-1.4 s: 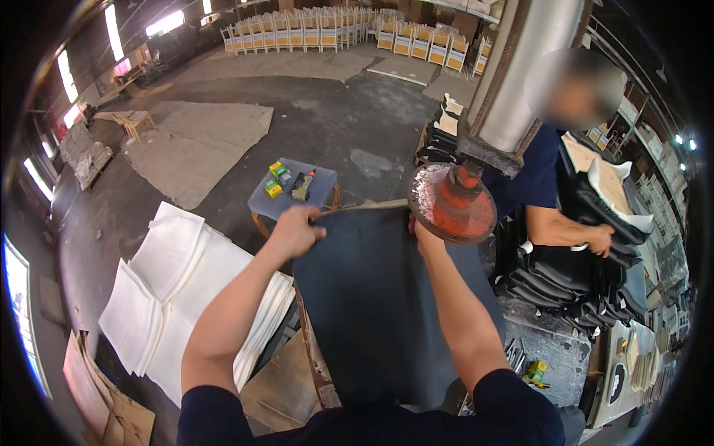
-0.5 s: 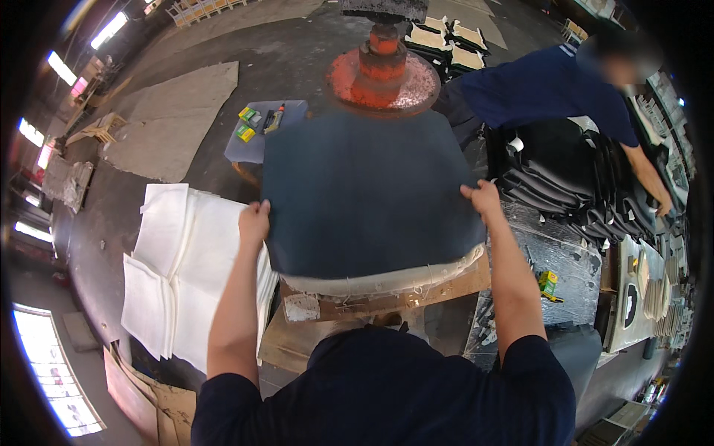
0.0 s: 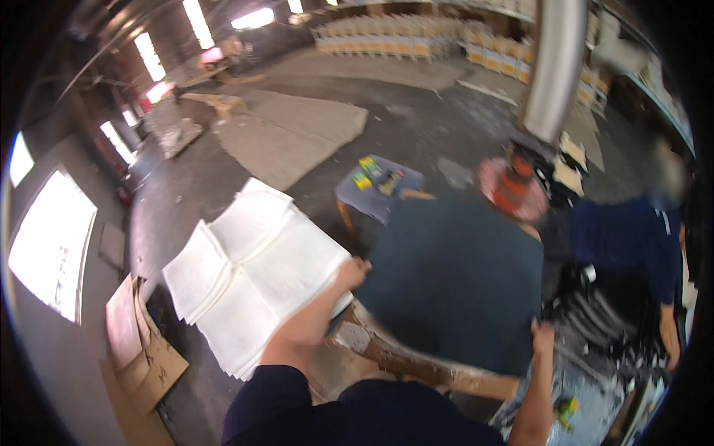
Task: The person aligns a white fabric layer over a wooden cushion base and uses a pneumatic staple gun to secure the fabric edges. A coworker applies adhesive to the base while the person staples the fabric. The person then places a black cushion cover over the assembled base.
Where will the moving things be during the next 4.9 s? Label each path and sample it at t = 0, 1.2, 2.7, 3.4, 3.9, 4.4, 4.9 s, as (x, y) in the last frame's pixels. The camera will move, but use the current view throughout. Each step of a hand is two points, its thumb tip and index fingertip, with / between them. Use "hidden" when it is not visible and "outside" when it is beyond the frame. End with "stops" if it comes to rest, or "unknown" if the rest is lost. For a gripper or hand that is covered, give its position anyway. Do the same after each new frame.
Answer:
black leather cover sheet: (455, 284) (455, 284) (472, 287) (463, 282) (442, 273) stops
left hand: (370, 259)/(361, 265) (356, 284)/(356, 284) (394, 321)/(410, 308) (393, 350)/(403, 330) (311, 366)/(314, 369) (273, 376)/(277, 381) (278, 313)/(277, 321)
right hand: (533, 313)/(530, 314) (519, 342)/(524, 346) (494, 345)/(516, 343) (416, 339)/(429, 326) (426, 349)/(435, 341) (428, 346)/(437, 339) (434, 356)/(448, 349)

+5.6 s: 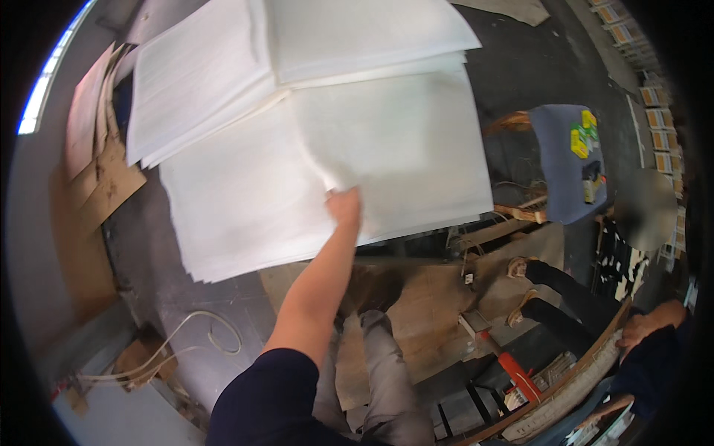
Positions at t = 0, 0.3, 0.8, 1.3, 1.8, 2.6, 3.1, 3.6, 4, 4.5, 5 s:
wooden seat base with white padding: (388, 151) (396, 160) (406, 163) (422, 145) (269, 170) (545, 226) (663, 279) hidden (562, 404) (556, 432) (567, 425)
left hand: (363, 179)/(345, 180) (360, 188)/(352, 186) (356, 182)/(366, 177) (373, 154)/(383, 148) (100, 272)/(118, 222) unknown
right hand: outside outside outside outside (503, 443)/(509, 419) (530, 349)/(440, 251) outside/(458, 373) unknown

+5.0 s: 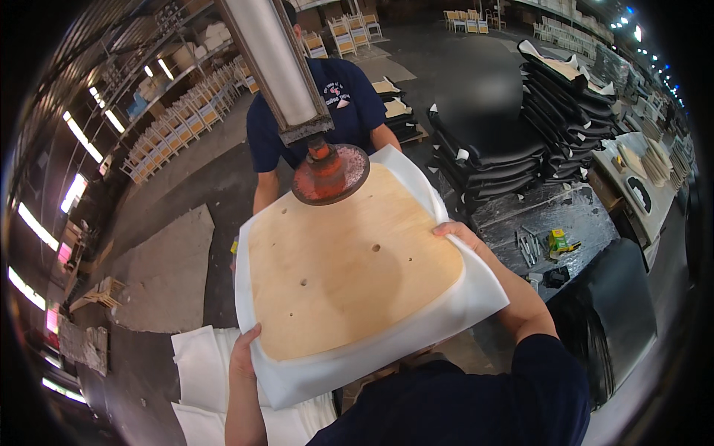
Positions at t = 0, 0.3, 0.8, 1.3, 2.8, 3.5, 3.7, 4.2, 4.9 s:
wooden seat base with white padding: (348, 262) (352, 247) (376, 252) (378, 259) stops
left hand: (257, 326)/(268, 315) (248, 324)/(271, 311) (298, 314)/(307, 311) (312, 321)/(311, 316) (295, 322)/(299, 319) (306, 326)/(311, 340) (307, 330)/(313, 340) (302, 313)/(307, 323) (301, 309)/(305, 318)
right hand: (436, 232)/(408, 238) (440, 218)/(417, 226) (459, 257)/(454, 253) (455, 275)/(455, 263) (469, 269)/(481, 257) (479, 265)/(482, 268) (482, 268)/(484, 271) (469, 253)/(470, 257) (467, 250)/(477, 243)

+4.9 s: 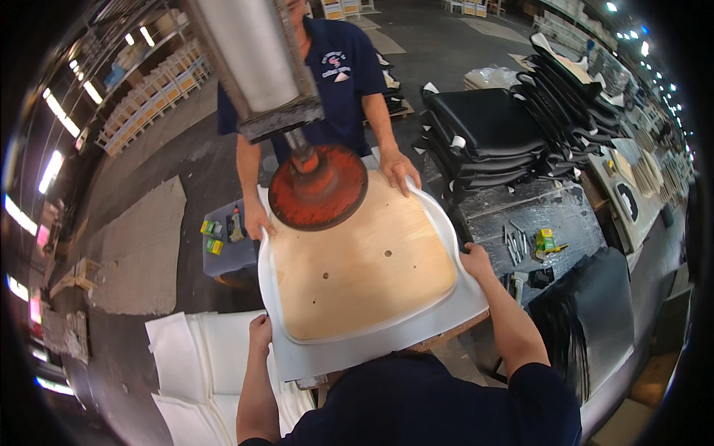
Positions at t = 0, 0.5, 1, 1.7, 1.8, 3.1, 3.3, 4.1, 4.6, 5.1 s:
left hand: (274, 310)/(278, 318) (277, 311)/(284, 320) (274, 310)/(277, 318) (281, 315)/(280, 325) (282, 315)/(281, 325) (327, 308)/(319, 301) (328, 309)/(320, 303) (349, 341)/(348, 331) (356, 355)/(347, 336) (302, 307)/(270, 289)
right hand: (455, 250)/(465, 242) (456, 250)/(461, 250) (457, 250)/(466, 245) (450, 259)/(463, 265) (450, 259)/(463, 266) (394, 277)/(392, 254) (391, 284)/(390, 258) (392, 281)/(392, 259) (391, 282)/(391, 261) (426, 282)/(435, 253)

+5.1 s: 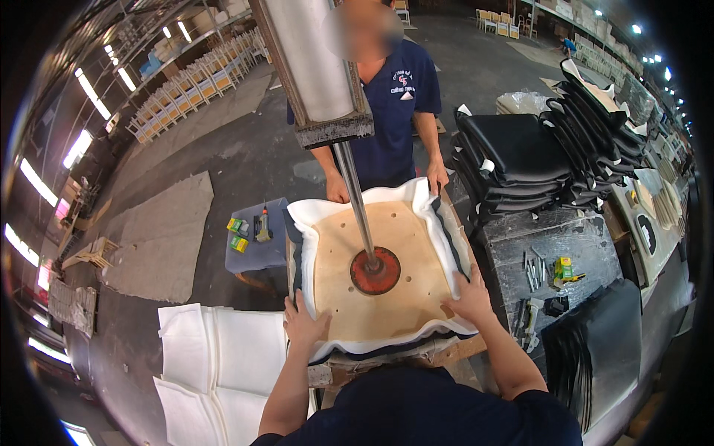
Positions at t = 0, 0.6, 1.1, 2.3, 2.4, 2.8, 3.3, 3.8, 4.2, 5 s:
left hand: (323, 310)/(294, 288) (319, 309)/(301, 292) (317, 312)/(299, 294) (304, 320)/(285, 310) (304, 321)/(286, 314) (293, 287)/(283, 288) (292, 281)/(284, 288) stops
right hand: (446, 299)/(458, 271) (448, 296)/(458, 271) (449, 294)/(459, 272) (462, 306)/(470, 285) (464, 305)/(472, 285) (452, 260)/(465, 248) (455, 261)/(461, 261) (458, 261)/(462, 255) stops

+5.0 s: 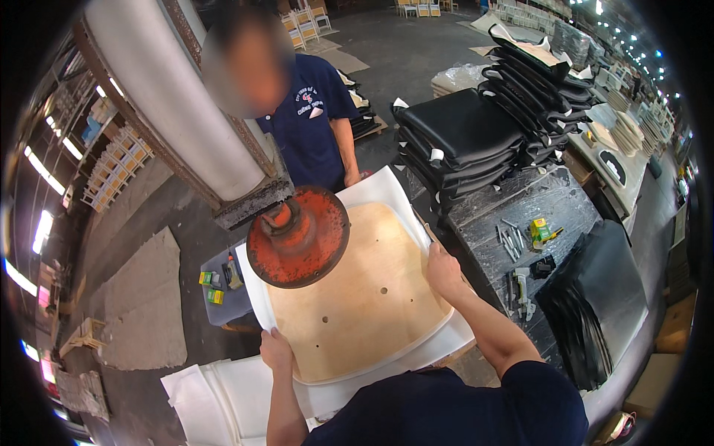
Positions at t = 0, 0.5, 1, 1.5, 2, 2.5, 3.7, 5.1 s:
left hand: (273, 327)/(271, 335) (272, 326)/(270, 334) (273, 326)/(269, 334) (278, 328)/(276, 332) (282, 331)/(277, 338) (282, 329)/(278, 336) (283, 349)/(290, 354) (342, 338)/(326, 314)
right hand: (432, 261)/(434, 253) (432, 256)/(436, 250) (433, 261)/(435, 256) (431, 271)/(447, 256) (427, 274)/(439, 266) (426, 273)/(440, 264) (443, 262)/(448, 269) (392, 309)/(388, 287)

